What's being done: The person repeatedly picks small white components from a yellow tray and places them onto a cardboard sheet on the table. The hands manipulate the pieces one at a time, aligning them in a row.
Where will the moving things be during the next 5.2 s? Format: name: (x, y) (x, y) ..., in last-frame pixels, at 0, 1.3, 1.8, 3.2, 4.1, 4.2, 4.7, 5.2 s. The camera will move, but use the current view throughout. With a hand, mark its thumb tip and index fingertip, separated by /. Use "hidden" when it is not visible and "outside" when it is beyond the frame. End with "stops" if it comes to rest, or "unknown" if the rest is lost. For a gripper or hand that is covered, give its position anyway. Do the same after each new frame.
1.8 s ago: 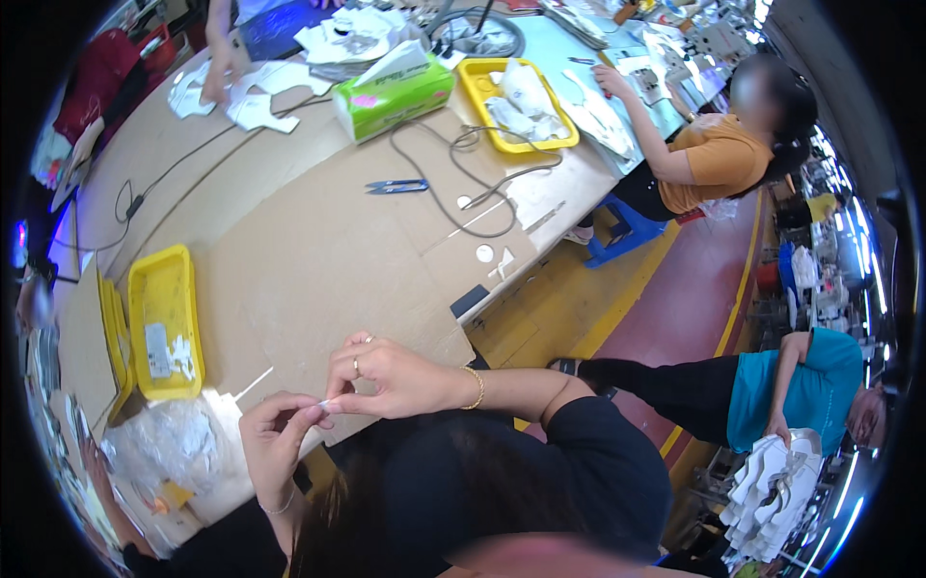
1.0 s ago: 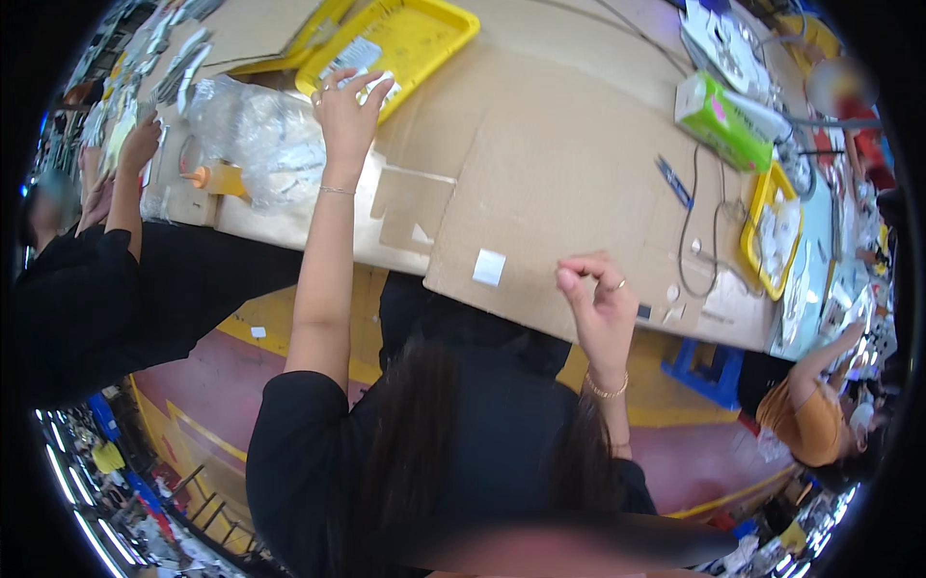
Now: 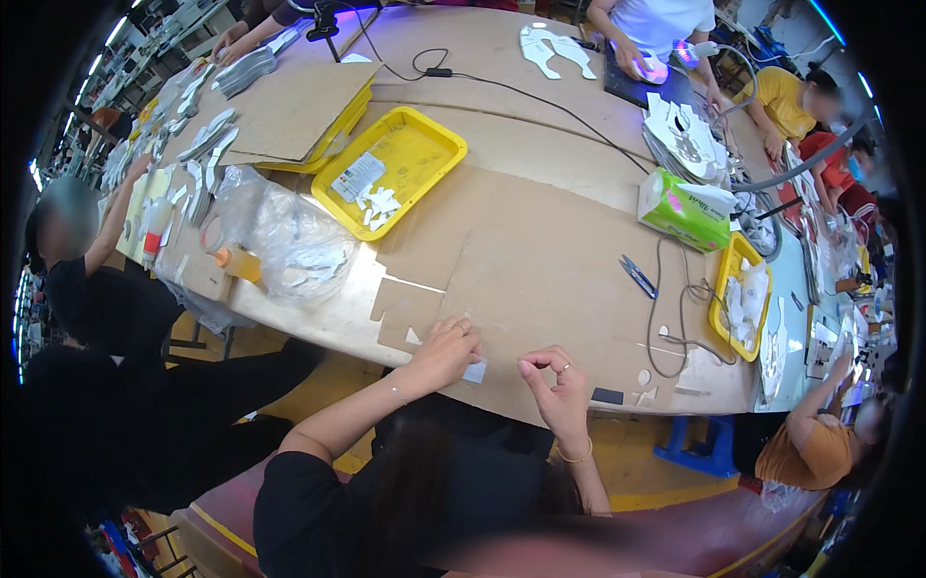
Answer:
small white strip: (479, 363) (526, 362) (523, 382) (523, 370) hidden hidden hidden hidden
small white strip: (476, 368) (476, 368) (476, 368) (476, 368) (476, 368) (476, 368) (479, 360) (498, 364)
left hand: (474, 357)/(473, 350) (514, 366)/(524, 337) (514, 390)/(526, 365) (506, 369)/(518, 338) (455, 323)/(455, 308) (466, 355)/(465, 340) (466, 355)/(460, 349) (482, 359)/(473, 343)
right hand: (522, 364)/(524, 363) (525, 379)/(530, 365) (516, 395)/(533, 386) (523, 390)/(535, 379) (533, 359)/(535, 353) (534, 357)/(535, 352) (533, 360)/(531, 357) (515, 373)/(509, 368)

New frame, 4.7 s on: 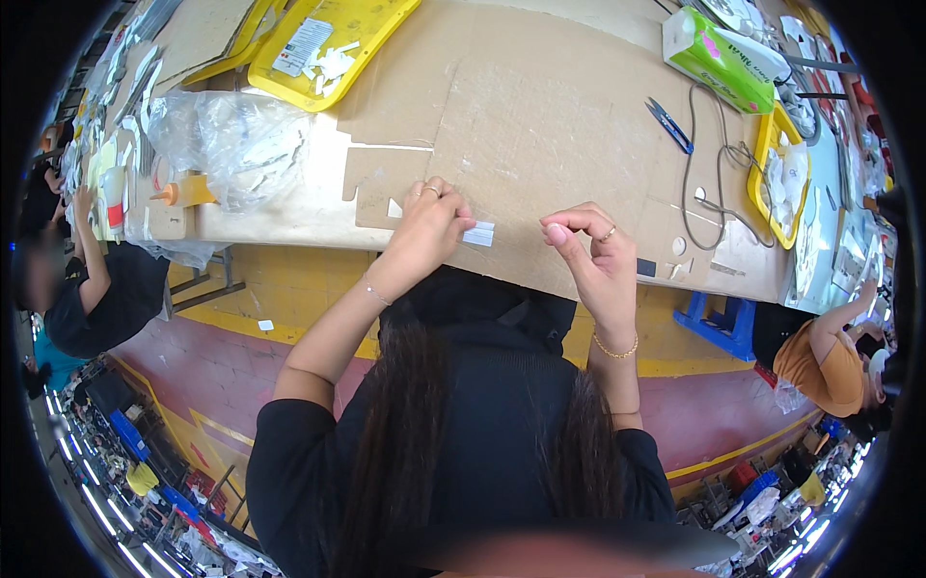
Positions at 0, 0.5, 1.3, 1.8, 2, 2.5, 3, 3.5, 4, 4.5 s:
small white strip: (482, 225) (505, 239) (509, 267) (514, 276) (513, 276) (475, 191) hidden hidden hidden hidden
small white strip: (479, 234) (479, 234) (479, 234) (479, 234) (479, 234) (479, 234) (479, 234) (479, 234) (477, 240) (459, 201)
left hand: (466, 222)/(458, 215) (481, 235)/(467, 214) (492, 268)/(488, 241) (488, 275)/(490, 250) (489, 275)/(490, 251) (440, 171)/(442, 149) (354, 74)/(346, 68) (480, 243)/(479, 226) (487, 238)/(480, 228) (482, 196)/(475, 190)
right hand: (549, 229)/(546, 224) (527, 250)/(519, 243) (511, 283)/(518, 270) (511, 287)/(523, 279) (513, 286)/(524, 280) (531, 262)/(529, 251) (546, 249)/(541, 246) (547, 239)/(544, 242) (557, 235)/(551, 237) (552, 229)/(545, 233)

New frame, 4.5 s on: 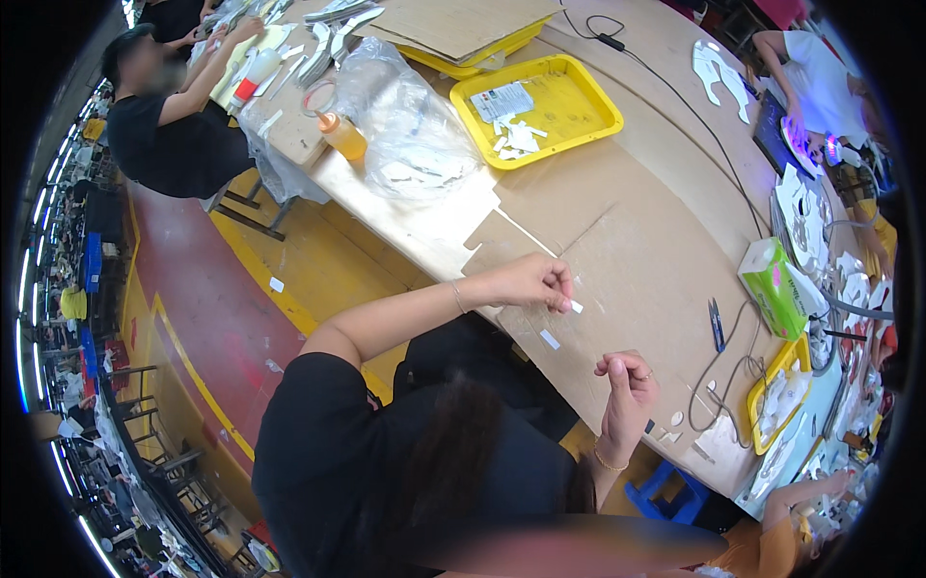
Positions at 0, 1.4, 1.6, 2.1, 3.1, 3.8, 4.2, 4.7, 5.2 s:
small white strip: (574, 305) (647, 365) (652, 366) (658, 370) (632, 343) hidden hidden hidden hidden
small white strip: (550, 340) (550, 340) (550, 340) (550, 340) (550, 340) (550, 340) (552, 340) (587, 348) (599, 370)
left hand: (568, 309)/(564, 301) (583, 371)/(595, 366) (580, 378)/(601, 375) (576, 389)/(602, 392) (584, 337)/(605, 328) (535, 293)/(542, 281) (537, 335)/(537, 326) (564, 338)/(561, 324) (575, 367)/(587, 349)
right hand: (612, 359)/(606, 359) (585, 382)/(599, 377) (580, 390)/(601, 387) (579, 400)/(603, 395) (592, 363)/(598, 357) (614, 367)/(615, 362) (610, 364)/(608, 360) (597, 363)/(592, 355) (579, 390)/(588, 377)

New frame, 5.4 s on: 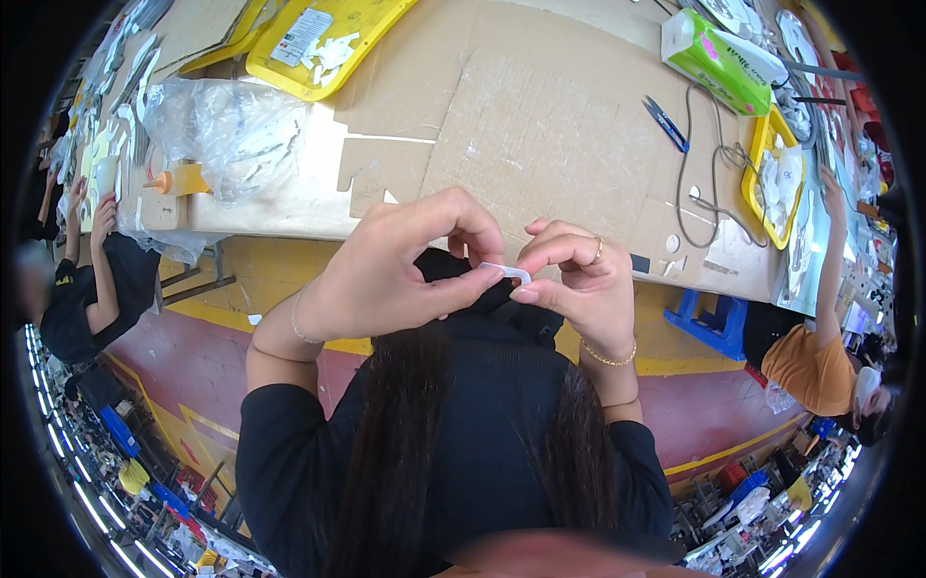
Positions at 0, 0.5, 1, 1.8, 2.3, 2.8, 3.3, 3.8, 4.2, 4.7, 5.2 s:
small white strip: (511, 272) (524, 280) (529, 286) (411, 104) hidden hidden hidden hidden hidden hidden hidden
left hand: (490, 275)/(487, 250) (495, 294)/(497, 273) (480, 302)/(487, 281) (414, 120)/(424, 105) (296, 37)/(295, 30) (325, 79)/(315, 72) (542, 225)/(548, 209) (509, 229)/(525, 207) (444, 134)/(437, 142) (449, 151)/(453, 157) (503, 299)/(492, 298)
right hand: (509, 296)/(520, 277) (507, 305)/(531, 294) (508, 308)/(535, 301) (526, 242)/(547, 187) (533, 228)/(537, 203) (506, 235)/(503, 219) (490, 260)/(488, 244) (470, 262)/(473, 252) (474, 270)/(470, 244) (516, 246)/(515, 211) (596, 26)/(617, 3)

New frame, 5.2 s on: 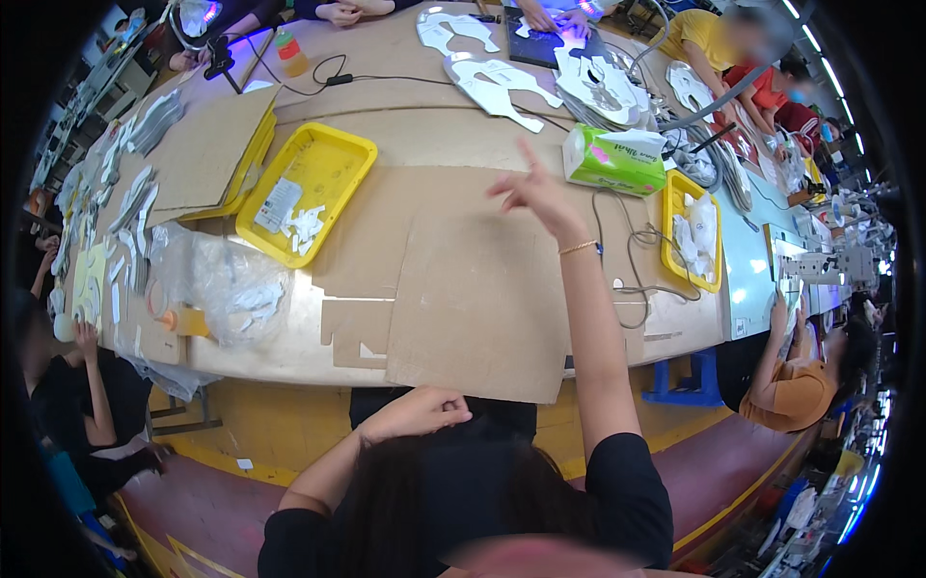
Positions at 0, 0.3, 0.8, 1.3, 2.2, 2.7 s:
left hand: (470, 417)/(462, 419) (436, 424)/(423, 427) (375, 431)/(372, 434) (364, 431)/(352, 439) (371, 434)/(364, 441) (372, 438)/(368, 443)
right hand: (502, 174)/(519, 143) (629, 102)/(640, 113) (536, 390)/(519, 372) (523, 460)/(511, 498) (507, 450)/(485, 477) (508, 454)/(490, 479)

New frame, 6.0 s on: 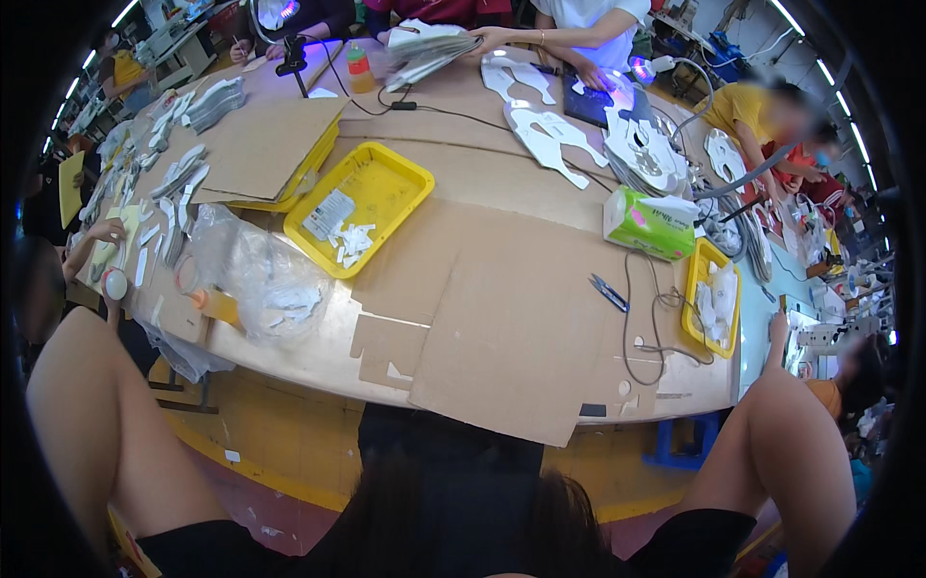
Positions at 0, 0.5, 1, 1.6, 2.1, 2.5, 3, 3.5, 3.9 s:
brown cardboard sheet: (511, 347) (511, 347) (511, 347) (511, 347) (511, 347) (512, 348) (635, 249) (832, 379) (569, 305)

